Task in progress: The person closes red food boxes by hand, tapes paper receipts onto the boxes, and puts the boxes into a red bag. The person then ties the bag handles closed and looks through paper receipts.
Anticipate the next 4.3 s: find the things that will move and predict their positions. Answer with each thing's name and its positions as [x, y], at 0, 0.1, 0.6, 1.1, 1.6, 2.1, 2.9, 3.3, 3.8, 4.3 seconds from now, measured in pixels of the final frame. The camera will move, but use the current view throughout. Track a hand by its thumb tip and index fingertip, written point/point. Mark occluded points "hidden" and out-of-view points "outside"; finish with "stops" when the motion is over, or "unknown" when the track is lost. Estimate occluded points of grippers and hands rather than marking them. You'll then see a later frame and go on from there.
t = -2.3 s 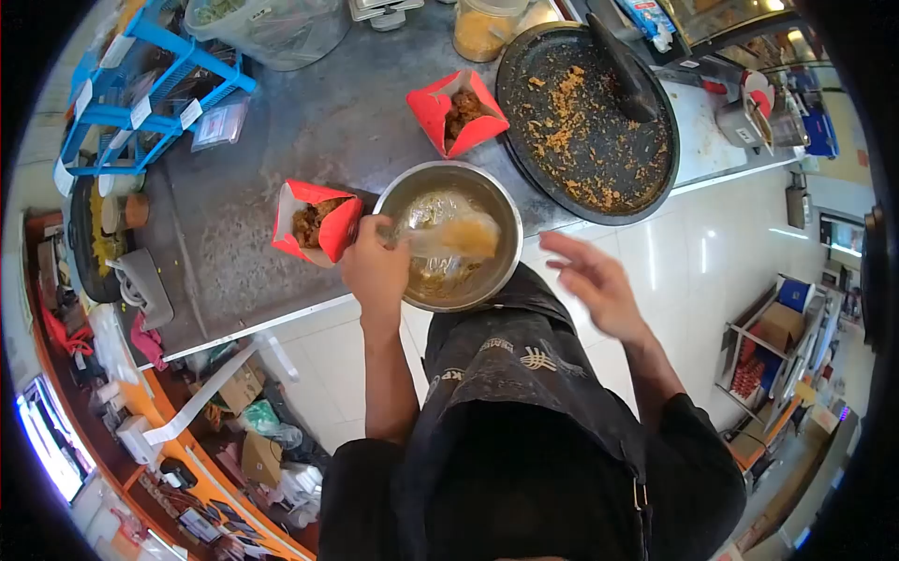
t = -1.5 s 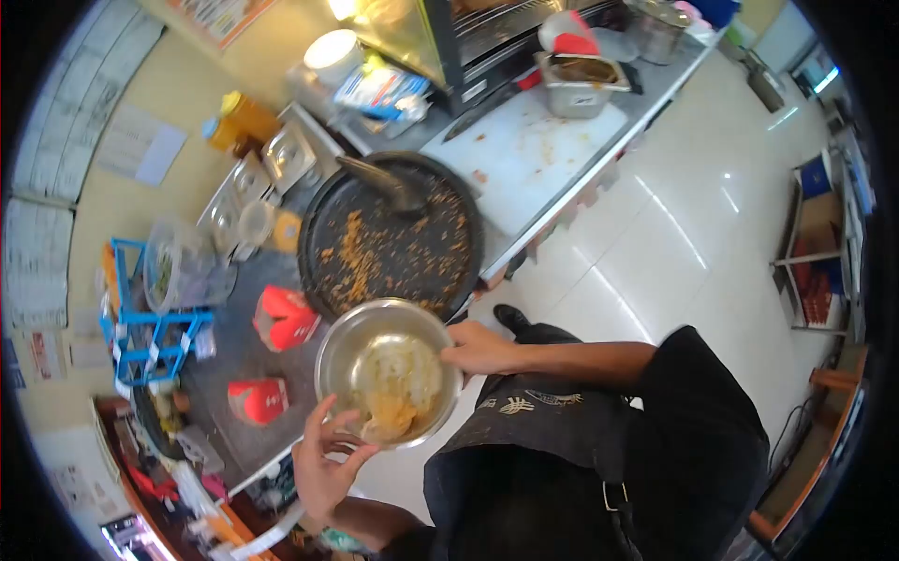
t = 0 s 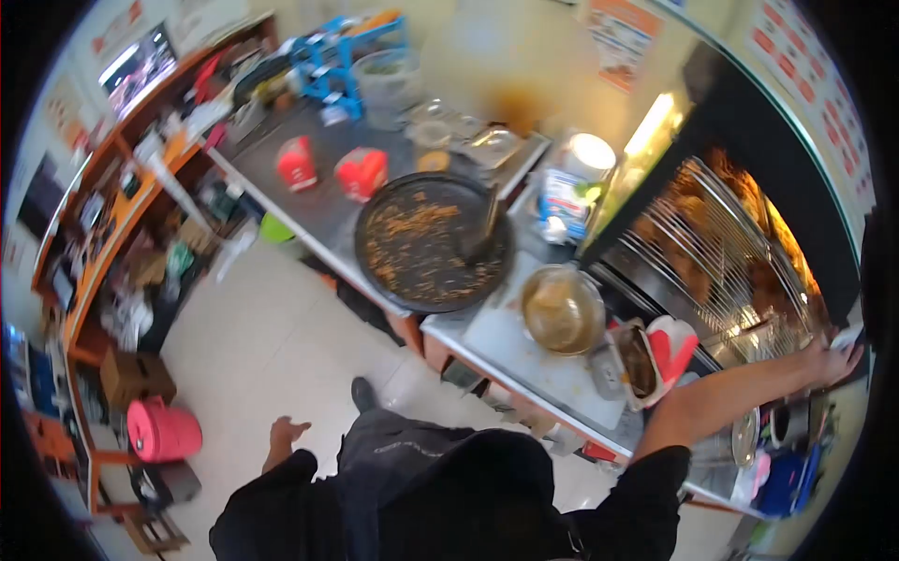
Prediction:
red food box: [296, 164] [296, 164] [296, 164] [295, 152] [275, 109] [295, 112] stops
red food box: [361, 173] [361, 173] [361, 173] [361, 173] [361, 173] [361, 173] [363, 170] [277, 136] [240, 136] [236, 134]
white paper receipt: [847, 337] [818, 242] [294, 183] [300, 120] [291, 151] [282, 148] stops
left hand: [309, 423]/[287, 421] [302, 414]/[287, 410] [246, 235]/[235, 213] [291, 167]/[294, 144] [267, 124]/[276, 112] [285, 127]/[294, 104] [233, 175]/[231, 156] [222, 171]/[224, 160] [234, 134]/[244, 126] [235, 127]/[242, 125]
right hand: [851, 343]/[854, 341] [810, 278]/[817, 267] [293, 192]/[307, 160] [299, 127]/[322, 103] [291, 153]/[315, 138] [280, 152]/[302, 142] [354, 174]/[376, 172] [264, 145]/[289, 132] [232, 146]/[253, 127] [231, 144]/[240, 130]

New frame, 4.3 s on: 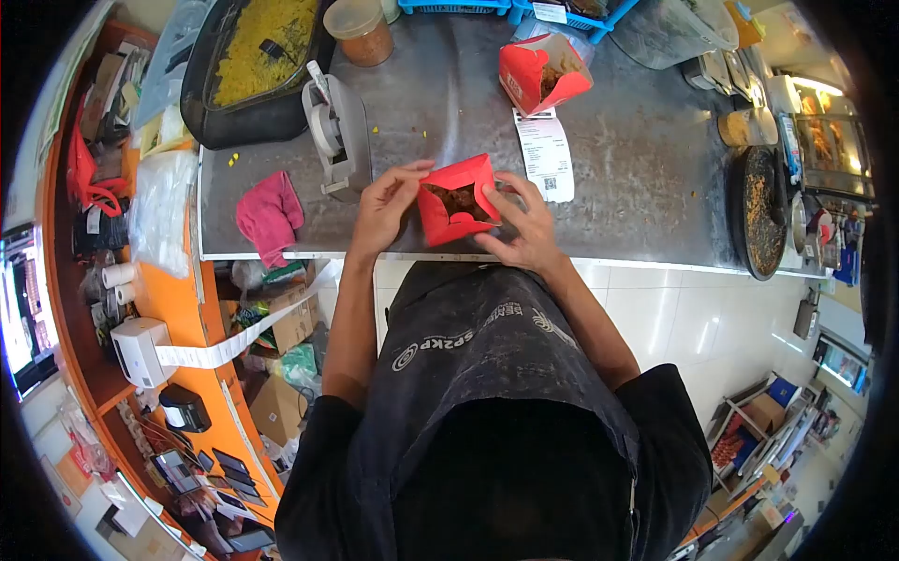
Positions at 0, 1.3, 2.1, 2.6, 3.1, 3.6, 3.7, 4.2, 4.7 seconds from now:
red food box: [458, 201] [458, 205] [479, 214] [469, 207] [472, 200] [478, 208] stops
left hand: [420, 185]/[428, 166] [437, 164]/[446, 151] [447, 214]/[462, 179] [429, 201]/[445, 165] [461, 208]/[467, 197] [464, 204]/[462, 203] [463, 203]/[462, 204] [464, 213]/[464, 208] [470, 212]/[472, 211]
right hand: [477, 234]/[486, 189] [469, 217]/[480, 192] [517, 233]/[526, 222] [508, 261]/[506, 251] [477, 213]/[484, 202] [498, 211]/[500, 205] [501, 213]/[502, 209] [492, 201]/[494, 200] [489, 198]/[491, 194]

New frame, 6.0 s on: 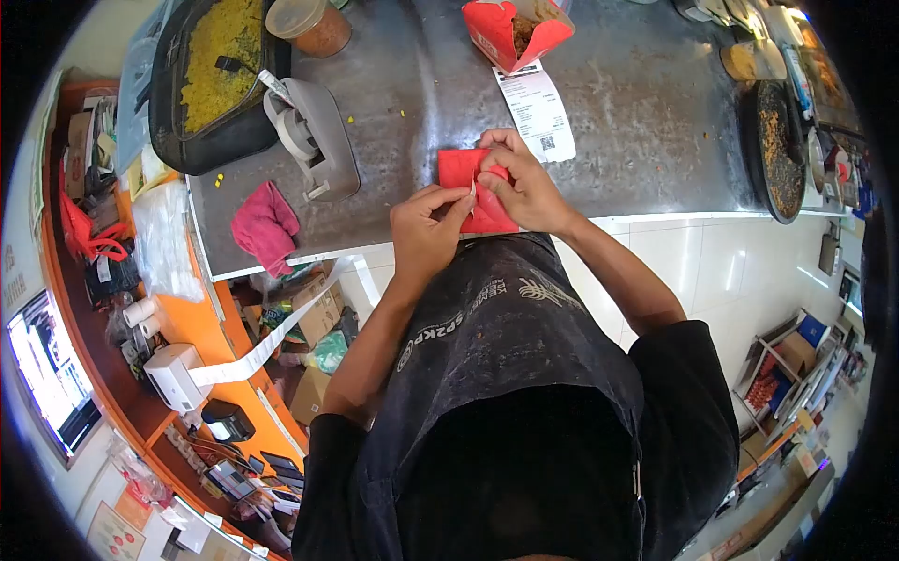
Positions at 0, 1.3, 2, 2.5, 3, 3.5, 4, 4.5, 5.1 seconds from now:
red food box: [475, 191] [463, 191] [466, 188] [482, 189] [478, 182] [486, 191] [486, 191] [490, 192] [493, 186]
pink cloth: [265, 226] [265, 226] [265, 226] [265, 226] [265, 226] [264, 233] [431, 312] [566, 215] [480, 208]
left hand: [469, 198]/[469, 190] [467, 208]/[452, 180] [445, 195]/[439, 187] [465, 200]/[462, 194] [476, 199]/[474, 196] [259, 250]/[252, 248] [364, 316]/[378, 285] [481, 207]/[470, 150] [480, 239]/[480, 171]
right hand: [481, 180]/[487, 177] [468, 147]/[462, 143] [484, 190]/[483, 182] [495, 182]/[496, 177] [492, 181]/[492, 174] [459, 244]/[462, 234] [455, 305]/[461, 268] [567, 223]/[592, 198] [485, 218]/[493, 187]

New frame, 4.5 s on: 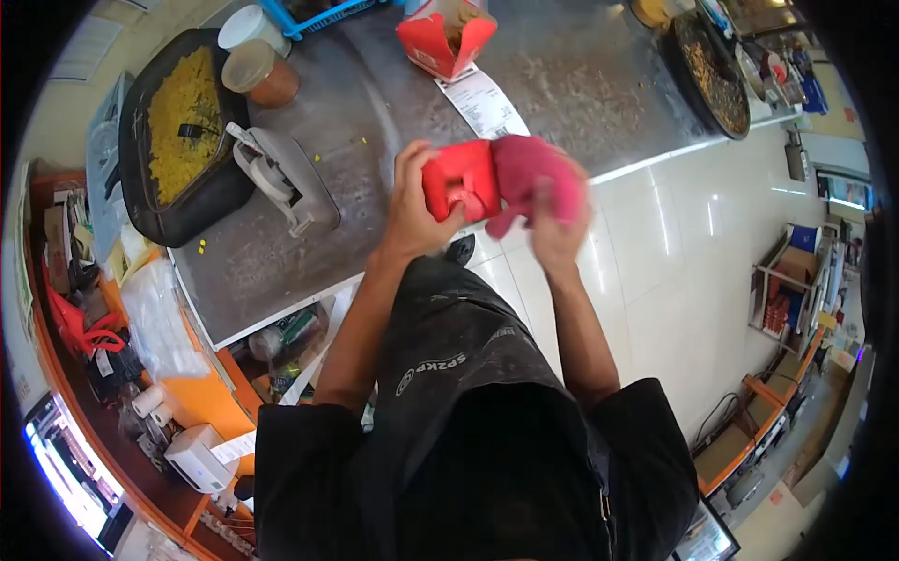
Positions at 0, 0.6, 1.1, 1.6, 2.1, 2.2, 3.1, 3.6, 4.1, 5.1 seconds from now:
pink cloth: [537, 180] [460, 198] [471, 221] [473, 218] [453, 220] [460, 219] [547, 282] [490, 214] [587, 214] [604, 222]
left hand: [458, 197]/[435, 146] [466, 229]/[449, 162] [463, 224]/[444, 135] [461, 222]/[442, 129] [457, 217]/[452, 136] [449, 215]/[449, 136] [484, 244]/[449, 173] [458, 225]/[463, 216] [433, 226]/[424, 190] [463, 243]/[419, 119]
right hand: [539, 185]/[554, 156] [465, 206]/[464, 172] [464, 222]/[480, 184] [481, 233]/[484, 198] [454, 225]/[464, 184] [475, 221]/[487, 186] [581, 305]/[567, 269] [467, 243]/[480, 198] [568, 212]/[573, 190] [602, 199]/[592, 180]

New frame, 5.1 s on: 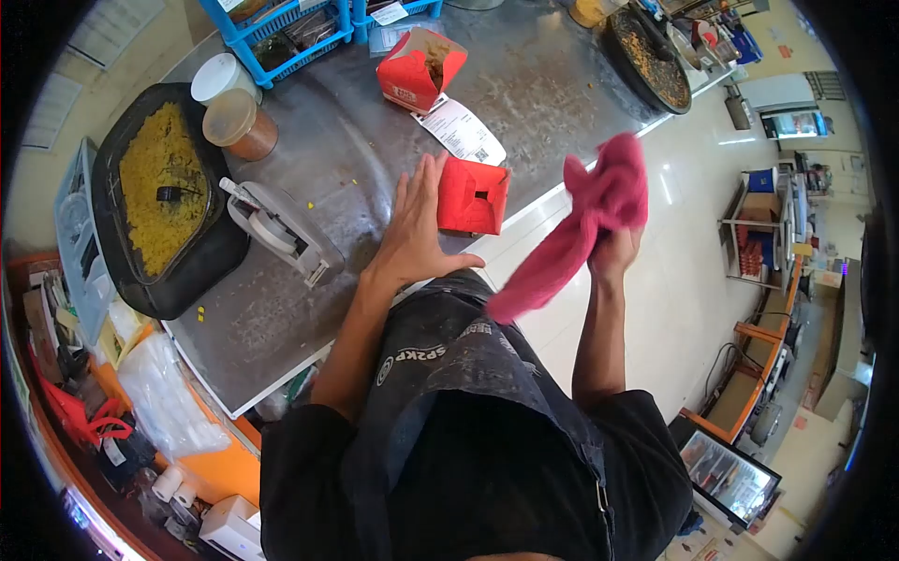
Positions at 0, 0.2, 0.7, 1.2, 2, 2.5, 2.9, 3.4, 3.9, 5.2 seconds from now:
pink cloth: [590, 217] [489, 182] [563, 133] [443, 29] [517, 34] [534, 52] [549, 70] stops
left hand: [480, 261]/[428, 154] [496, 246]/[442, 147] [589, 165]/[579, 135] [433, 106]/[361, 46] [444, 88]/[380, 42] [414, 113]/[356, 90] [469, 199]/[460, 156] [461, 192]/[459, 190] [472, 188]/[470, 185] [452, 189]/[460, 190]
right hand: [594, 198]/[583, 184] [501, 185]/[493, 169] [583, 117]/[574, 102] [447, 26]/[434, 27] [512, 4]/outside [533, 76]/[531, 74] [501, 200]/[494, 177] [488, 193]/[487, 187] [489, 185]/[491, 183] [466, 180]/[470, 152]

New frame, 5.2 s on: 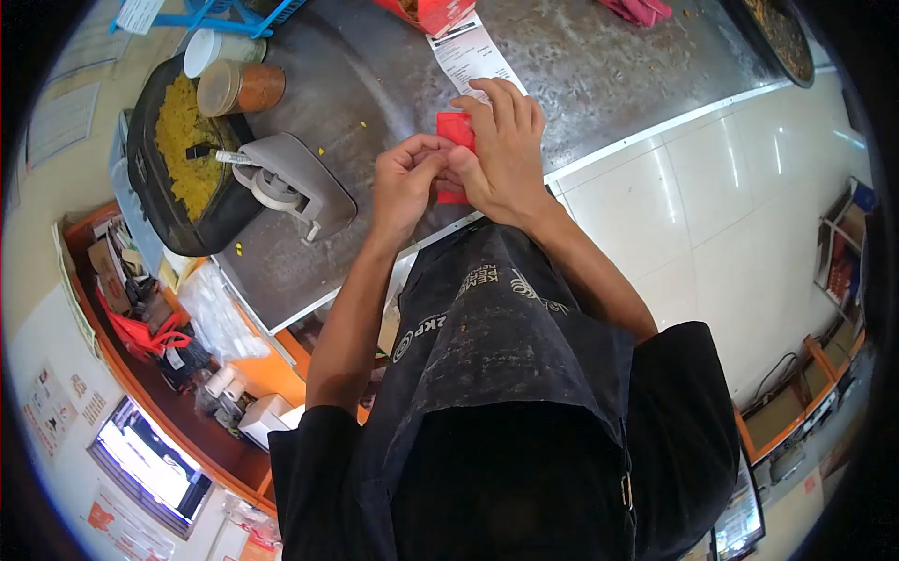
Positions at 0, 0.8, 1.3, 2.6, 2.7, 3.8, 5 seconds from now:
red food box: [428, 11] [428, 11] [428, 11] [428, 11] [428, 11] outside [442, 18]
red food box: [457, 154] [469, 160] [450, 159] [455, 157] [433, 158] [400, 133] [400, 133]
left hand: [444, 150]/[456, 149] [457, 161]/[438, 151] [474, 187]/[446, 151] [468, 197]/[415, 104] [451, 196]/[384, 115] outside [414, 7]/[414, 10]
right hand: [447, 146]/[462, 104] [490, 174]/[463, 101] [449, 170]/[438, 100] [508, 168]/[498, 90] [515, 142]/[509, 77] outside outside

